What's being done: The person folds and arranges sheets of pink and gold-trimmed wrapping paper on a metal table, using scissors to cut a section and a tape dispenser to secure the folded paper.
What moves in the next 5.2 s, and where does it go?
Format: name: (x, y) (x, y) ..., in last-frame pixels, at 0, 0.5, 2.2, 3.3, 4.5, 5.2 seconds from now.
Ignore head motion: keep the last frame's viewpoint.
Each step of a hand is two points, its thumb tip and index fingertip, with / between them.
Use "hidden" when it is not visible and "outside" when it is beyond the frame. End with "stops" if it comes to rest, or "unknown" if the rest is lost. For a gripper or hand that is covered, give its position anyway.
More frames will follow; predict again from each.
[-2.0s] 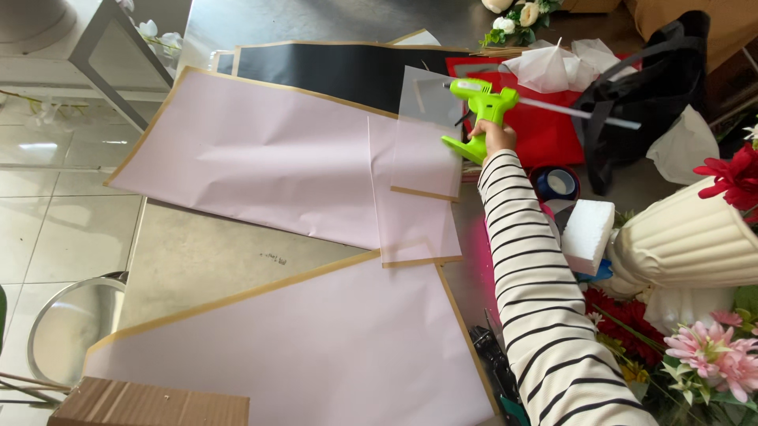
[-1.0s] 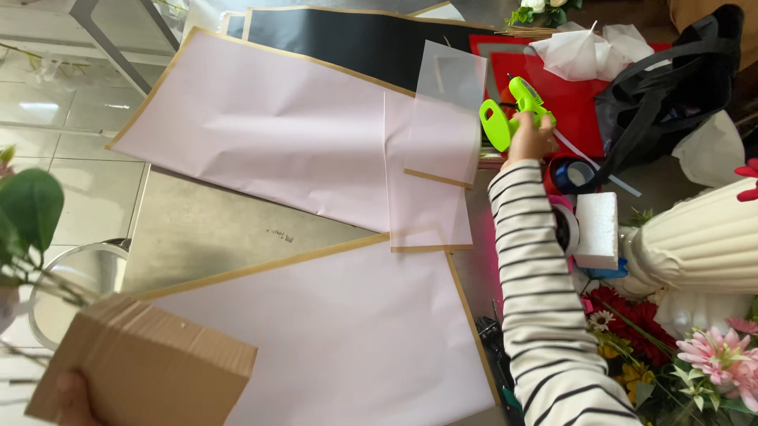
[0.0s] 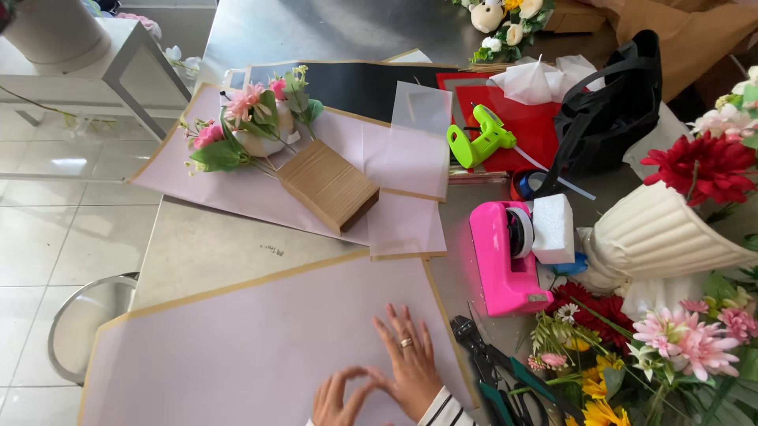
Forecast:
large pink gold-trimmed paper sheet: (272, 355) (274, 376) (250, 382) (277, 365) (284, 371) (289, 386)
left hand: (378, 384)/(377, 368) (359, 413)/(370, 394) outside/(364, 407) (291, 335)/(335, 332) (323, 393)/(313, 362) outside
right hand: (367, 369)/(374, 319) (413, 419)/(412, 376) outside outside outside outside

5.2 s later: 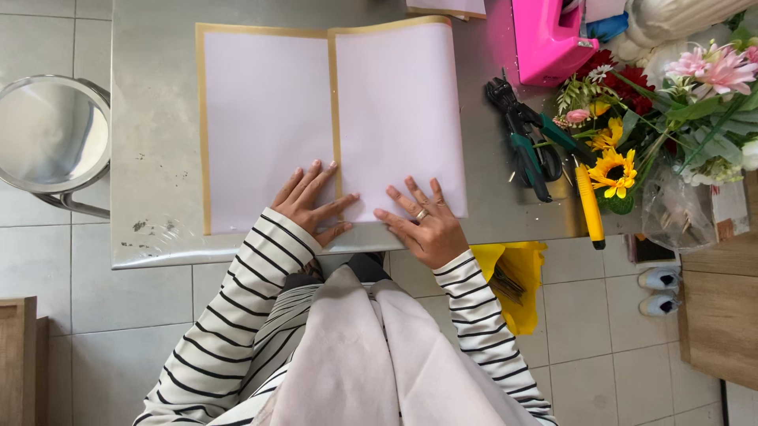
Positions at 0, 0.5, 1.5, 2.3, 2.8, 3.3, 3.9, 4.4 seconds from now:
large pink gold-trimmed paper sheet: (332, 130) (331, 137) (326, 147) (325, 154) (333, 132) stops
green-handled cutting pliers: (521, 128) (521, 128) (521, 128) (521, 128) (521, 128) (521, 128) (521, 128) (579, 71)
left hand: (354, 229)/(355, 199) (348, 226)/(355, 203) (439, 196)/(433, 152) (447, 182)/(427, 130) (445, 184)/(429, 134) (445, 183)/(433, 131) (456, 213)/(439, 131) (454, 213)/(425, 138)
right hand: (388, 227)/(376, 213) (384, 229)/(377, 200) (408, 142)/(420, 105) (423, 72)/(429, 39) (397, 201)/(385, 175) (341, 224)/(341, 196) (499, 192)/(544, 126) (549, 138)/(598, 82)

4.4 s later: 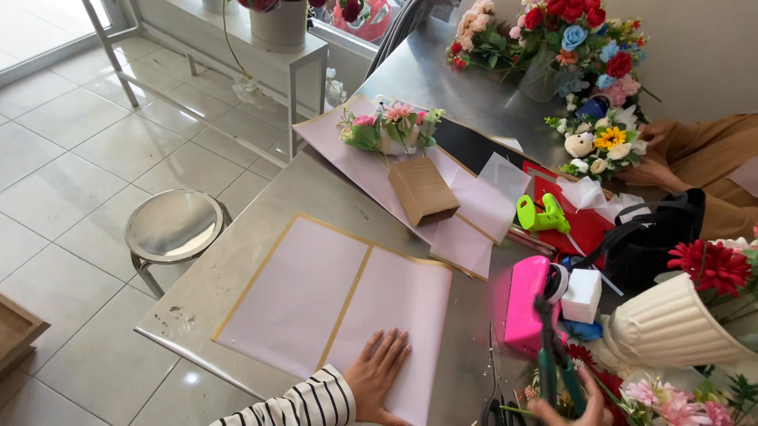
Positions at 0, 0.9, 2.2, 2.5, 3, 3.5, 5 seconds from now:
green-handled cutting pliers: (553, 353) (570, 312) (567, 325) stops
black-handled scissors: (494, 402) (494, 402) (478, 395) (453, 398) (450, 402) outside outside
left hand: outside/(409, 347) outside/(419, 342) outside/(431, 345) outside/(428, 345) outside/(424, 346) outside/(425, 345) (435, 424)/(427, 346)
right hand: (527, 403)/(579, 372) (546, 361)/(559, 351) outside/(478, 397) outside/(463, 396) outside/(452, 402) outside outside

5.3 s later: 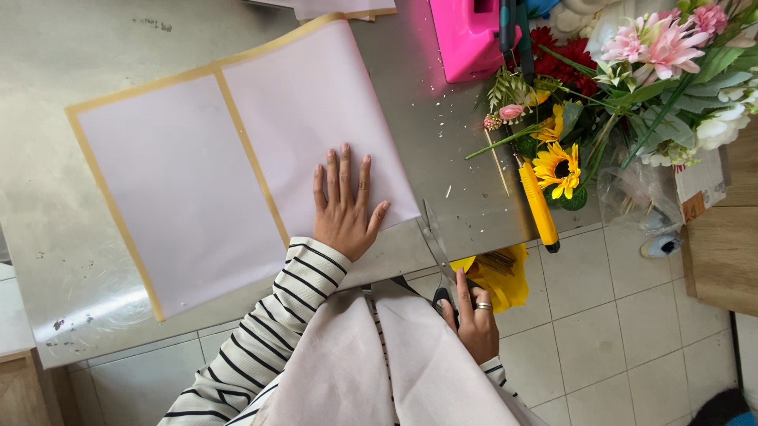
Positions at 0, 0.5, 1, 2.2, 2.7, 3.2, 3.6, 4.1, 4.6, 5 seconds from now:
black-handled scissors: (448, 275) (437, 262) (436, 260) (433, 249) (435, 249) (441, 244) (423, 253) stops
left hand: (389, 203)/(371, 157) (378, 200)/(385, 165) (395, 179)/(385, 141) (395, 176)/(383, 138) (394, 175)/(380, 136) (395, 175)/(381, 135) (396, 175)/(382, 136) (389, 177)/(380, 138) stops
right hand: (441, 300)/(459, 272) (434, 288)/(448, 262) (433, 286)/(451, 261) (432, 274)/(457, 290) (437, 278)/(452, 253) (440, 276)/(455, 251) (448, 288)/(439, 265) (446, 283)/(437, 267) (425, 281)/(435, 265) (428, 277)/(437, 262)

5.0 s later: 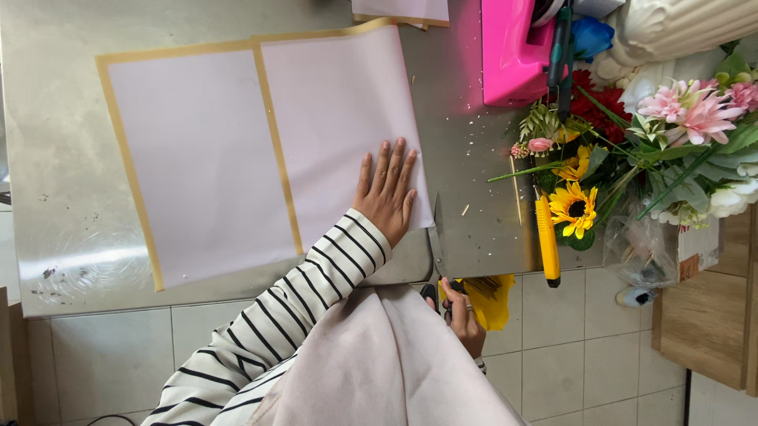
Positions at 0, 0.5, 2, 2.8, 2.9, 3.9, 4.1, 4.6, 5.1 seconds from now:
small pink gold-trimmed paper piece: hidden hidden (349, 139) (360, 156) (390, 186) (405, 162) (408, 181) (394, 163) (339, 138)
black-handled scissors: (437, 266) (425, 239) (453, 130) (460, 178) stops
left hand: (414, 191)/(412, 151) (418, 191)/(409, 149) (374, 257)/(380, 181) (390, 184)/(387, 188) (398, 184)/(401, 195) (340, 175)/(327, 157) (319, 180)/(321, 173) (294, 174)/(293, 167) (276, 135)/(262, 120)
right hand: (433, 294)/(444, 281) (430, 259)/(439, 243) (461, 160)/(470, 142) (435, 214)/(433, 189) (426, 208)/(425, 182) (437, 191)/(457, 166) (423, 185)/(438, 169) (414, 172)/(428, 145) (376, 156)/(390, 118)

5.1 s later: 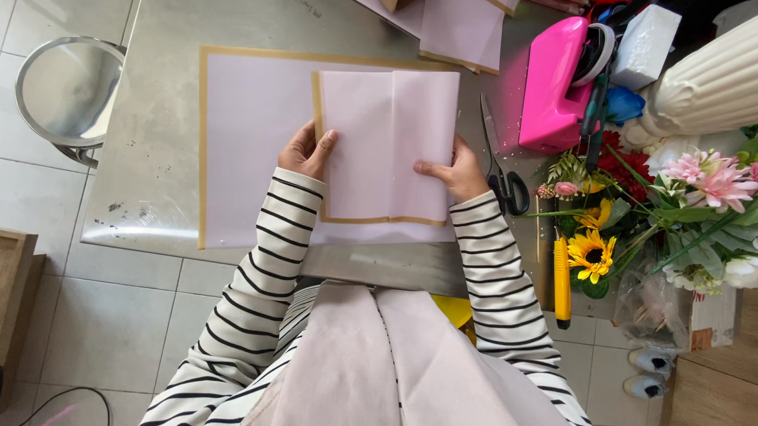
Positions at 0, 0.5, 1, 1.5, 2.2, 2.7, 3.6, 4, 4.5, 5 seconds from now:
small pink gold-trimmed paper piece: (386, 146) (375, 152) (374, 154) stops
black-handled scissors: (497, 166) (497, 166) (497, 166) (499, 167) (478, 303) (448, 289) (446, 261) (447, 255) (441, 249) (454, 279)
left hand: (334, 132)/(323, 119) (328, 148)/(309, 126) (426, 184)/(414, 144) (428, 186)/(423, 151) (416, 188)/(421, 155) (418, 188)/(421, 155) (420, 188)/(415, 152) (422, 187)/(411, 150) (418, 189)/(419, 151) (421, 186)/(423, 152)
right hand: (414, 168)/(432, 139) (405, 166)/(422, 136) (409, 161)/(426, 131) (495, 204)/(510, 181) (455, 325)/(487, 304) (439, 324)/(458, 302) (432, 293)/(453, 276) (434, 288)/(455, 273) (429, 284)/(448, 268) (440, 312)/(461, 295)

